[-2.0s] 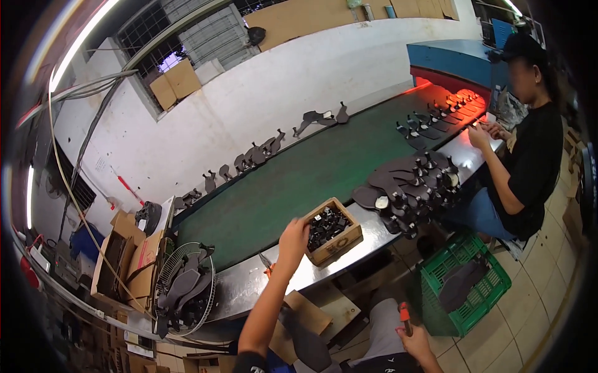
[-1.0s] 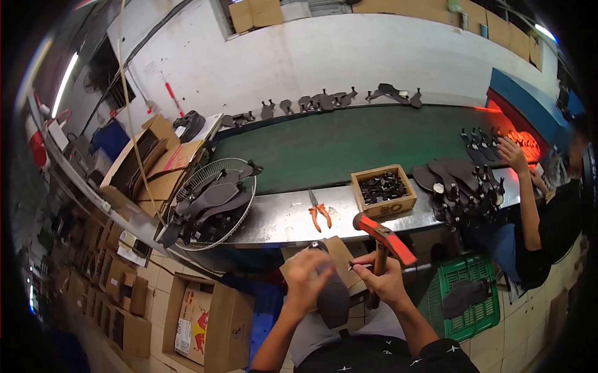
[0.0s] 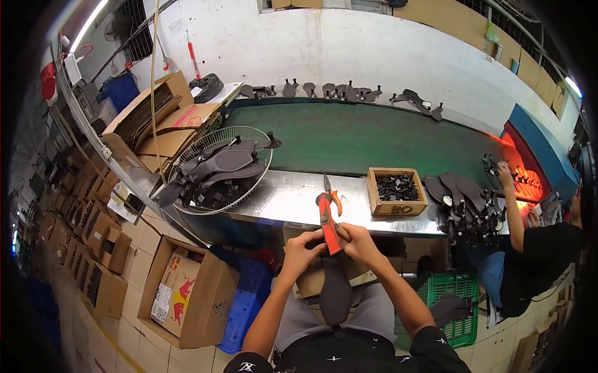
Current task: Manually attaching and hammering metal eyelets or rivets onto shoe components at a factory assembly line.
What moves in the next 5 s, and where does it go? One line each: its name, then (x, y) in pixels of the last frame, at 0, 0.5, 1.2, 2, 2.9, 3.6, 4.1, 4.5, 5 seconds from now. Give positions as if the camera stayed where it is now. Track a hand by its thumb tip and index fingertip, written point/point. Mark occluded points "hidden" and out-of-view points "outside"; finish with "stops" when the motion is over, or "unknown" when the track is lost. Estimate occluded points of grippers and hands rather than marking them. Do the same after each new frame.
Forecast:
red-headed hammer with wooden handle: (337, 230) (344, 231) (373, 254) (355, 255) (353, 262) stops
dark high-heel shoe sole: (335, 284) (334, 283) (338, 287) (346, 341) (363, 356) (365, 352) (362, 346) (295, 288) (252, 154)
small black heel tip: (327, 238) (327, 239) (333, 240) (346, 299) (368, 319) (372, 321) (370, 317) hidden hidden
left hand: (325, 246)/(322, 235) (327, 246)/(326, 236) (335, 254)/(310, 217) (350, 311)/(339, 313) (373, 328)/(381, 343) (375, 330)/(382, 345) (373, 330)/(377, 341) (267, 240)/(275, 245) (255, 192)/(228, 170)
right hand: (334, 238)/(335, 233) (342, 239)/(341, 225) (368, 265)/(367, 249) (363, 261)/(354, 242) (386, 308)/(355, 324) (386, 309)/(356, 326) (387, 299)/(361, 323) (398, 262)/(391, 247) (472, 172)/(475, 174)

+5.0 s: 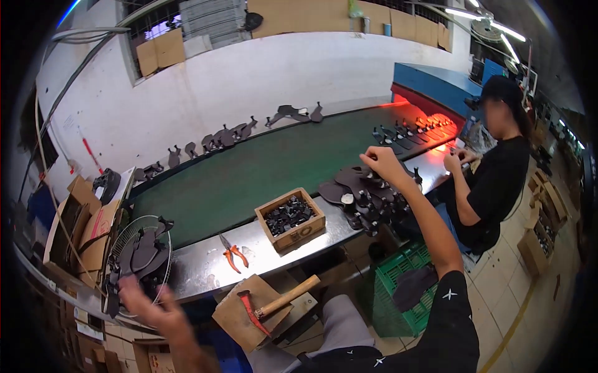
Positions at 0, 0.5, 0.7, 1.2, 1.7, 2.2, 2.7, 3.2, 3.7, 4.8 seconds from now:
red-headed hammer with wooden handle: (276, 305) (276, 305) (310, 307) (363, 322) (373, 274) (318, 287) (288, 288) (257, 278) (247, 283) (245, 294)
dark high-heel shoe sole: (377, 179) (219, 330) (250, 324) (262, 334) (262, 334) (262, 334) (262, 334) (278, 325) (284, 330) (286, 333)
small black heel tip: hidden hidden hidden hidden (275, 216) (282, 301) (265, 308) (246, 292) hidden hidden
left hand: (158, 286)/(129, 277) (214, 315)/(180, 300) (242, 306)/(217, 288) (277, 218)/(280, 210) (276, 215)/(276, 213) (272, 306)/(277, 297) (265, 316)/(270, 310) (247, 296)/(241, 288) (254, 300)/(246, 291) (254, 301)/(246, 296)
right hand: (361, 161)/(367, 160) (267, 304)/(260, 269) (322, 315)/(316, 303) (356, 330)/(357, 333) (355, 281)/(352, 280) (286, 308)/(281, 293) (268, 311)/(269, 306) (252, 290)/(249, 284) (253, 293)/(249, 288) (255, 299)/(248, 294)

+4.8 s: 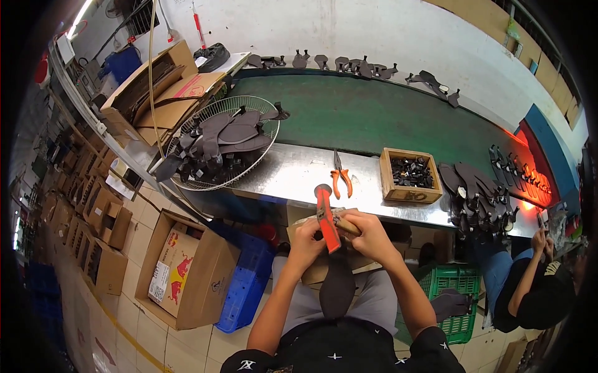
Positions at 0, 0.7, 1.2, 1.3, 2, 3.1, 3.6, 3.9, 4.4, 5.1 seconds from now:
red-headed hammer with wooden handle: (338, 223) (354, 237) (444, 269) (426, 268) (371, 234) (353, 262) stops
orange-handled pliers: (339, 173) (339, 173) (339, 173) (339, 173) (339, 173) (356, 165) (405, 280) (409, 285) (407, 290) (410, 295)
dark high-heel shoe sole: (337, 280) (336, 276) (334, 275) (338, 274) (345, 314) (350, 309) (358, 327) (363, 332) (365, 333) (362, 339)
small black heel tip: hidden hidden (332, 228) (336, 227) (331, 266) (340, 269) (365, 280) (370, 285) (372, 287) (368, 296)
left hand: (336, 234)/(331, 225) (332, 234)/(333, 222) (335, 239)/(309, 200) (338, 238)/(312, 199) (336, 278)/(340, 270) (346, 279)/(348, 279) (368, 291)/(376, 300) (372, 295)/(380, 303) (374, 296)/(379, 305) (372, 307)/(374, 318)
right hand: (342, 234)/(341, 224) (357, 258)/(358, 229) (409, 278)/(414, 249) (383, 268)/(386, 244) (375, 247)/(376, 221) (362, 176)/(352, 181) (416, 300)/(404, 288) (426, 303)/(414, 291) (428, 306)/(422, 297) (436, 313)/(422, 307)

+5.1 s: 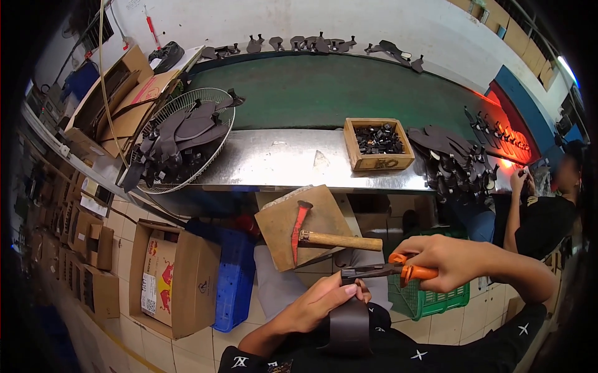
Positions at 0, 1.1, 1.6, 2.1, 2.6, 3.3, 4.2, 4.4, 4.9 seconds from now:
red-headed hammer with wooden handle: (327, 240) (327, 240) (327, 240) (327, 240) (327, 240) (370, 257) (431, 227) (445, 197) (428, 215)
orange-handled pliers: (391, 269) (392, 274) (358, 193) (295, 158) stops
dark high-heel shoe sole: (349, 322) (348, 323) (315, 282) (174, 146) (191, 131) (191, 131) hidden hidden hidden
dark high-heel shoe sole: hidden hidden hidden hidden (471, 160) (305, 249) (325, 251) stops
small black heel tip: (348, 275) (348, 279) (276, 226) hidden hidden hidden hidden hidden hidden
small black heel tip: hidden hidden hidden hidden hidden hidden hidden (375, 127) (368, 222)
left hand: (353, 286)/(358, 298) (354, 291)/(357, 303) (288, 232)/(298, 239) (146, 154)/(137, 151) (304, 166)/(296, 129) (285, 229)/(265, 215) (363, 133)/(362, 128) (376, 133)/(373, 131) (360, 227)/(359, 219)
right hand: (425, 284)/(408, 279) (422, 287)/(410, 281) (373, 207)/(365, 202) (310, 151)/(317, 143) (421, 126)/(424, 126) (380, 269)/(380, 253) (406, 232)/(404, 222) (417, 203)/(413, 192) (379, 238)/(378, 220)

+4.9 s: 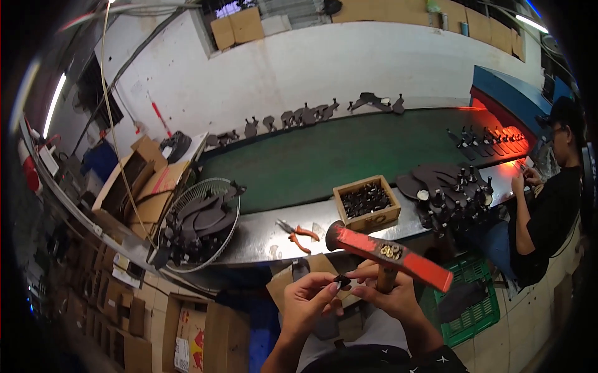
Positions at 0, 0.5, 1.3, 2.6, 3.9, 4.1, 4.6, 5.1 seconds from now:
red-headed hammer with wooden handle: (388, 267) (349, 263) (301, 272) (347, 278) (328, 288) stops
dark high-heel shoe sole: (318, 308) (314, 304) (326, 312) (324, 313) (325, 361) (332, 358) (342, 353) (350, 352)
small black heel tip: (343, 281) (322, 278) hidden (307, 279) (339, 335) (344, 334) (353, 335) (357, 336)
left hand: (336, 286)/(338, 279) (306, 279)/(299, 272) (308, 282)/(301, 272) (315, 290)/(288, 263) (340, 345)/(350, 350) (347, 345)/(362, 355) (356, 344)/(367, 356) (359, 345)/(371, 356)
right hand: (352, 292)/(351, 278) (328, 285)/(326, 275) (313, 279)/(309, 270) (351, 306)/(342, 283) (341, 327)/(323, 333) (354, 323)/(334, 342) (363, 323)/(343, 343) (366, 321)/(347, 344)

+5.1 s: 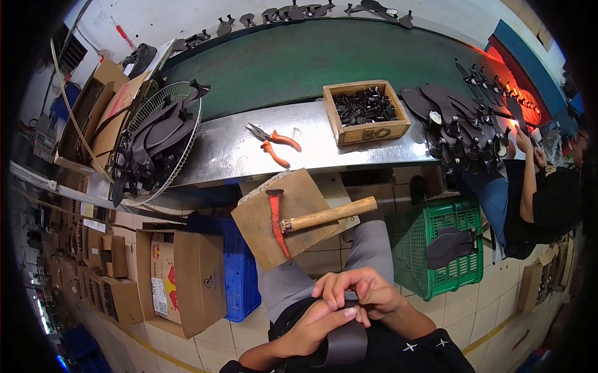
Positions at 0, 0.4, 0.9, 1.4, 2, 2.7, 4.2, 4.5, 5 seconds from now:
red-headed hammer with wooden handle: (312, 219) (312, 219) (312, 219) (312, 219) (326, 217) (401, 256) (359, 183) (357, 183) (300, 160)
dark high-heel shoe sole: (347, 338) (341, 336) (153, 127) (137, 128) (137, 128) hidden hidden hidden hidden
dark high-heel shoe sole: hidden hidden hidden (449, 105) (273, 241) hidden (278, 232) (278, 232) (296, 243)
small black heel tip: hidden hidden hidden hidden hidden hidden (305, 225) (306, 230) (284, 185)
left hand: (352, 307)/(365, 320) (349, 300)/(356, 308) (113, 159)/(96, 171) (331, 187)/(288, 138) (258, 223)/(228, 195) (360, 101)/(360, 96) (308, 239)/(298, 210) (303, 234)/(292, 213) (283, 194)/(277, 183)
right hand: (367, 283)/(337, 306) (358, 274)/(329, 292) (485, 142)/(487, 139) (455, 69)/(454, 79) (357, 224)/(355, 206) (391, 259)/(391, 260) (316, 223)/(312, 218) (314, 227)/(309, 220) (291, 186)/(289, 178)

